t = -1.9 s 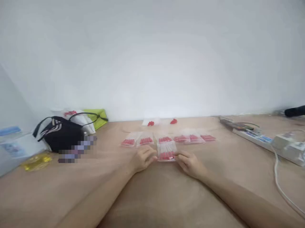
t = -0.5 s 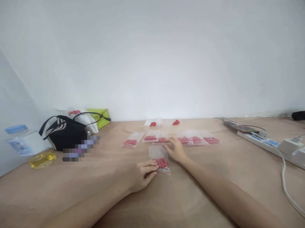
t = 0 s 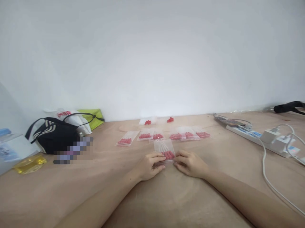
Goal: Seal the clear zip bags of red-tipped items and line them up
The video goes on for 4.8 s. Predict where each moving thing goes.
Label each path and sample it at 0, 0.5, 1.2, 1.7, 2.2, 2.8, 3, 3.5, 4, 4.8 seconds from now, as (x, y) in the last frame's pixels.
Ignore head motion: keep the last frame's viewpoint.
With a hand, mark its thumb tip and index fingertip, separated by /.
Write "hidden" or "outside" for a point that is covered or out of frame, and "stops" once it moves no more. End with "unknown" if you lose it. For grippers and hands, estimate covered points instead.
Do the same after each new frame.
clear zip bag of red-tipped items: (165, 151) (164, 151) (163, 152) (163, 150) (163, 151) (164, 150) (164, 152) (177, 136) (156, 134) (157, 134)
clear zip bag of red-tipped items: (127, 139) (127, 139) (127, 139) (127, 139) (127, 139) (127, 139) (127, 139) (130, 139) (124, 154) (163, 154)
left hand: (165, 167)/(168, 160) (157, 162)/(160, 161) (155, 162)/(156, 164) (164, 161)/(167, 161) (162, 161)/(163, 161) (155, 159)/(155, 161) (156, 162)/(157, 164) (133, 142)/(131, 136) (126, 168)/(126, 155) (163, 166)/(165, 155)
right hand: (177, 164)/(174, 164) (174, 159)/(173, 161) (176, 159)/(174, 163) (170, 159)/(168, 161) (172, 159)/(170, 162) (177, 158)/(175, 161) (174, 161)/(170, 160) (182, 137)/(183, 139) (159, 139)/(159, 138) (175, 165)/(172, 161)

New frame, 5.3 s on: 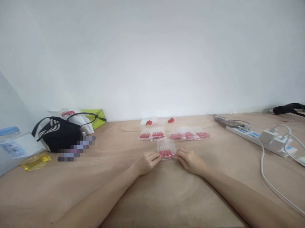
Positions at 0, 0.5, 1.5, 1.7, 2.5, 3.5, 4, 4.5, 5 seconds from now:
clear zip bag of red-tipped items: (166, 149) (166, 149) (161, 150) (161, 150) (161, 148) (163, 148) (165, 149) (145, 148) (135, 137)
left hand: (159, 160)/(162, 160) (157, 158)/(159, 158) (166, 161)/(168, 161) (164, 161)/(166, 159) (165, 162)/(167, 160) (159, 155)/(160, 156) (154, 150)/(154, 147) (143, 147)/(142, 139) (133, 135)/(131, 132)
right hand: (177, 156)/(176, 160) (177, 157)/(177, 161) (171, 159)/(172, 163) (173, 157)/(172, 160) (171, 156)/(170, 159) (173, 153)/(172, 157) (175, 155)/(180, 159) (177, 152)/(179, 154) (179, 139)/(176, 140)

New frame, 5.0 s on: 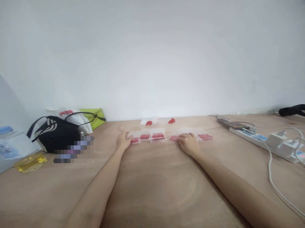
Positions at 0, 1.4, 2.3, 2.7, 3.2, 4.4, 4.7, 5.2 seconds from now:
clear zip bag of red-tipped items: (175, 137) (168, 153) (166, 152) (168, 152) (169, 153) (172, 136) stops
clear zip bag of red-tipped items: (187, 136) (187, 136) (187, 136) (187, 136) (187, 136) (187, 135) (190, 138) (168, 157)
left hand: (132, 135)/(130, 133) (162, 162)/(165, 162) (162, 162)/(163, 162) (162, 162)/(164, 163) (162, 164)/(164, 165) (161, 160)/(164, 156) (161, 160)/(164, 156) (156, 157)/(163, 151)
right hand: (180, 140)/(176, 141) (183, 158)/(180, 160) (166, 159)/(166, 162) (176, 156)/(173, 158) (176, 159)/(174, 159) (196, 140)/(192, 139) (195, 144)/(192, 145) (179, 162)/(176, 164)

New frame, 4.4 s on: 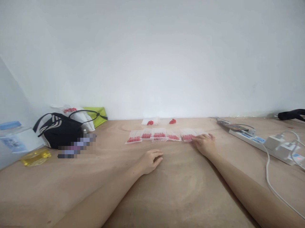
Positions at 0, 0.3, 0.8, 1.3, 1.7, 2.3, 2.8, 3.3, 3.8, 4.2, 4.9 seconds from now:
clear zip bag of red-tipped items: (188, 136) (190, 137) (169, 155) (168, 151) (169, 152) (168, 151) (165, 151) (168, 150) (181, 148) (192, 126) (178, 134)
left hand: (162, 159)/(164, 155) (161, 158)/(164, 155) (157, 155)/(164, 150) (163, 160)/(166, 161) (161, 160)/(163, 161) (163, 158)/(164, 159) (166, 162)/(169, 162) (160, 156)/(160, 158) (162, 162)/(165, 152) (161, 160)/(163, 156) (161, 161)/(163, 156)
right hand: (196, 141)/(192, 140) (195, 145)/(193, 145) (179, 161)/(177, 163) (176, 159)/(174, 160) (182, 159)/(181, 162) (178, 156)/(177, 160) (171, 160)/(170, 163) (181, 156)/(180, 160) (185, 149)/(184, 153) (196, 125)/(196, 129) (189, 140)/(190, 140)

